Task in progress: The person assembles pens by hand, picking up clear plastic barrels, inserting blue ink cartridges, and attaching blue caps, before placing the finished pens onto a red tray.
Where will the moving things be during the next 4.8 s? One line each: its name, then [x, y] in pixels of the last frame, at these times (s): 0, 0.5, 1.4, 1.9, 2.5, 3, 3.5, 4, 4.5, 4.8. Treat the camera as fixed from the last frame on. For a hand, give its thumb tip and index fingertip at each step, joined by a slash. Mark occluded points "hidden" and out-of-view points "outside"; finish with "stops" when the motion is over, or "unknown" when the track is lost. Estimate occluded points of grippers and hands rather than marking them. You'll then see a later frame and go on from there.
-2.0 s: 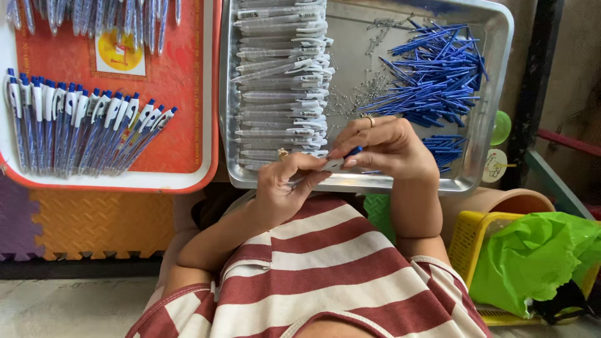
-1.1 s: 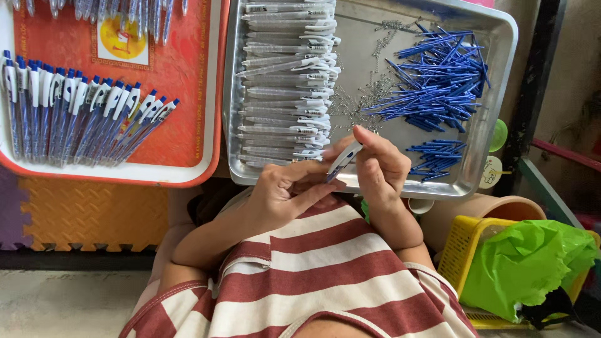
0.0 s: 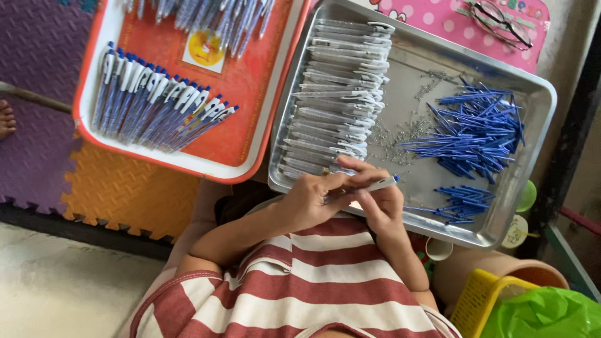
clear pen with white clip and blue cap: [362, 189] [254, 61] hidden hidden hidden hidden hidden hidden hidden hidden
clear pen barrel with white clip: hidden hidden hidden hidden hidden hidden hidden hidden [325, 171] [339, 173]
blue ink cartridge: hidden hidden hidden hidden [474, 165] [469, 196] [415, 205] [376, 184] [423, 183] [399, 187]
small metal spring: hidden hidden hidden [408, 141] [365, 172] [360, 183] [363, 190] [365, 188] stops
left hand: [354, 198]/[359, 187] [240, 35]/[271, 44] [411, 111]/[413, 114] [391, 142]/[401, 143] [358, 175]/[369, 168] [360, 185]/[363, 178] [364, 193]/[366, 183] [367, 190]/[371, 184] [345, 176]/[341, 175] [350, 177]/[350, 174]
right hand: [362, 196]/[354, 181] [430, 192]/[452, 168] [426, 214]/[421, 188] [462, 166]/[460, 158] [459, 158]/[459, 153] [469, 197]/[475, 194] [449, 214]/[449, 210] [395, 184]/[393, 176] [438, 188]/[440, 173] [422, 191]/[421, 184]

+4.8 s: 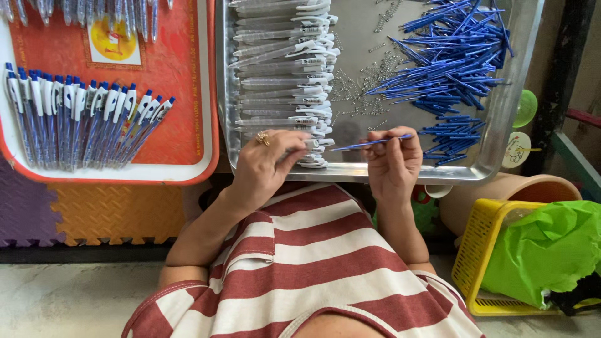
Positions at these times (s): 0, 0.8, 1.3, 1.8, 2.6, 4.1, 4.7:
clear pen barrel with white clip: [296, 148] [310, 165] [316, 150] [281, 134] [277, 152] [307, 165] [314, 155]
blue ink cartridge: [372, 143] [344, 145] hidden hidden hidden hidden hidden
blue pen cap: hidden hidden hidden [444, 131] [426, 123] [360, 138] [350, 126]
left hand: [309, 150]/[307, 147] [321, 171]/[325, 153] [307, 162]/[310, 141] [281, 133]/[259, 86] [276, 155]/[264, 104] [322, 170]/[333, 144] [319, 163]/[328, 140]
right hand: [397, 142]/[395, 133] [343, 142]/[344, 134] [330, 157]/[326, 125] [430, 133]/[431, 121] [437, 124]/[447, 111] [371, 137]/[364, 127] [348, 130]/[343, 126]

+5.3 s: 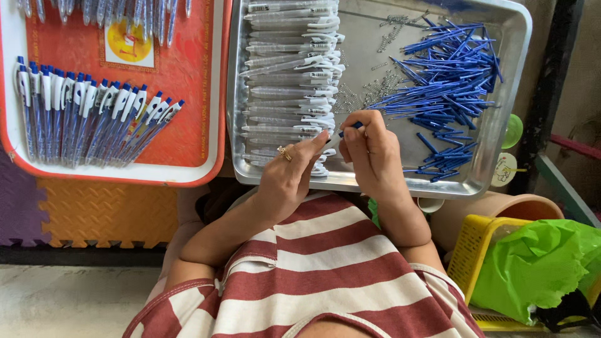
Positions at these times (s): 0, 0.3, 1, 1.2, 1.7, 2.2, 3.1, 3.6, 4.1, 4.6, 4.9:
clear pen barrel with white clip: [305, 158] [329, 158] [334, 167] [336, 169] [337, 169] [339, 167] [330, 167] [196, 19] outside hidden hidden
blue pen cap: [351, 129] [370, 130] [367, 140] [372, 142] [369, 141] [371, 143] [362, 148] hidden hidden hidden hidden
left hand: [317, 154]/[330, 131] [334, 168]/[344, 134] [331, 183]/[344, 161] [332, 184]/[348, 163] [332, 184]/[350, 163] [333, 179]/[345, 153] [328, 175]/[339, 157] [199, 15]/outside outside [346, 87]/[348, 76] [348, 82]/[354, 84]
right hand: [353, 130]/[344, 128] [370, 134]/[355, 127] [384, 150]/[352, 125] [381, 140]/[363, 137] [373, 140]/[351, 133] [321, 174]/[334, 112] [322, 171]/[322, 159] [396, 154]/[397, 136] [394, 152]/[391, 136] [393, 150]/[382, 142] [389, 150]/[378, 144]

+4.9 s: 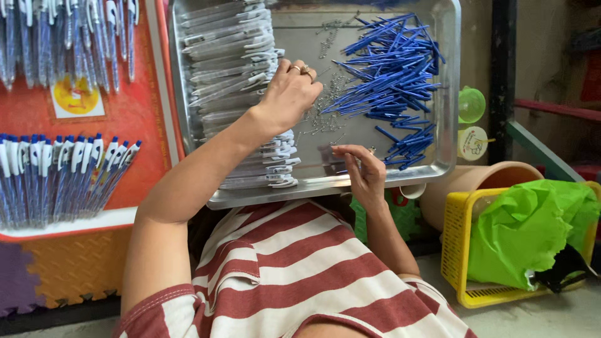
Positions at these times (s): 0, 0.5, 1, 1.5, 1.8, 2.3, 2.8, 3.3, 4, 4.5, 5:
clear pen barrel with white clip: hidden hidden hidden hidden hidden hidden [251, 167] [256, 172] [259, 177] [274, 180] [284, 201]
blue ink cartridge: hidden [377, 70] [397, 63] [362, 158] [349, 172] [316, 163] [353, 135] [330, 159] [331, 158] [320, 147] [321, 136]
small metal spring: hidden hidden [307, 123] [283, 175] [287, 179] [292, 173] [297, 169] [301, 166] [300, 167] [306, 161] [313, 154]
left hand: [303, 95]/[309, 95] [316, 100]/[317, 104] [305, 130]/[306, 124] [284, 181]/[279, 171] [287, 185]/[282, 177] [292, 180]/[292, 177] [267, 162]/[265, 158] [269, 168]/[267, 164] [271, 176]/[269, 170] [280, 184]/[282, 173] [292, 186]/[300, 178]
right hand: [348, 154]/[337, 150] [359, 74]/[365, 73] [387, 64]/[392, 62] [360, 163]/[352, 157] [350, 175]/[358, 171] [318, 163]/[320, 159] [360, 136]/[357, 125] [334, 162]/[337, 154] [330, 158]/[334, 154] [306, 159]/[336, 117] [314, 143]/[321, 104]

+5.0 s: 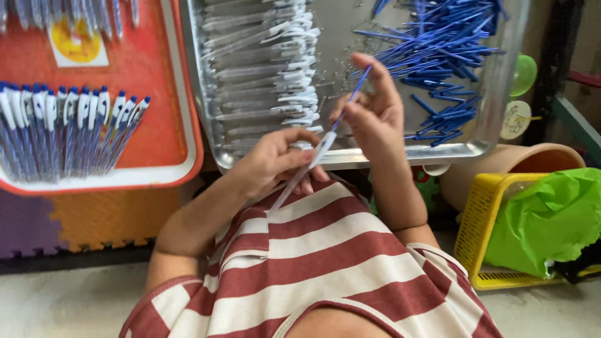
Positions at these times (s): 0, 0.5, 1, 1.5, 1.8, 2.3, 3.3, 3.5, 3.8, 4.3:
clear pen barrel with white clip: [303, 171] [310, 160] [311, 163] [315, 149] [307, 134] [287, 124] [296, 149] [295, 149] stops
blue ink cartridge: [351, 98] [378, 82] [382, 85] hidden hidden hidden hidden hidden hidden hidden
blue pen cap: hidden hidden hidden hidden hidden [417, 97] [351, 113] [345, 114] [328, 109] [324, 105]
small metal spring: [341, 119] [352, 111] [357, 117] hidden hidden hidden hidden hidden hidden hidden
left hand: [314, 154]/[322, 146] [320, 136]/[335, 137] [320, 142]/[341, 139] [324, 150]/[330, 129] [306, 135]/[317, 123] [292, 137]/[296, 116] [309, 154]/[319, 130] [307, 153]/[319, 129] [305, 150]/[319, 133] [303, 153]/[315, 118]
right hand: [343, 106]/[355, 58] [368, 90]/[394, 38] [372, 95]/[393, 36] [349, 134]/[340, 101] [347, 139]/[359, 85] [417, 101]/[418, 99] [365, 114]/[356, 103] [353, 113]/[345, 103] [327, 114]/[324, 108] [314, 113]/[307, 116]

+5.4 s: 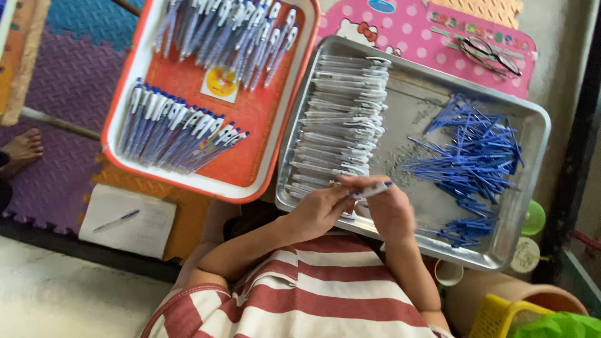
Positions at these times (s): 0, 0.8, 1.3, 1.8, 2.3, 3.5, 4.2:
clear pen barrel with white clip: [357, 195] [360, 206] [267, 40] hidden hidden hidden hidden
left hand: [353, 199]/[356, 199] [358, 214]/[356, 219] [268, 51]/[266, 23] [366, 82]/[354, 85] [405, 134]/[414, 130] [398, 149]/[401, 151] [403, 160]/[405, 156]
right hand: [387, 188]/[354, 175] [356, 214]/[379, 174] [428, 219]/[448, 204] [434, 217]/[446, 203] [431, 216]/[438, 203] [478, 224]/[461, 221] [466, 219]/[454, 215]

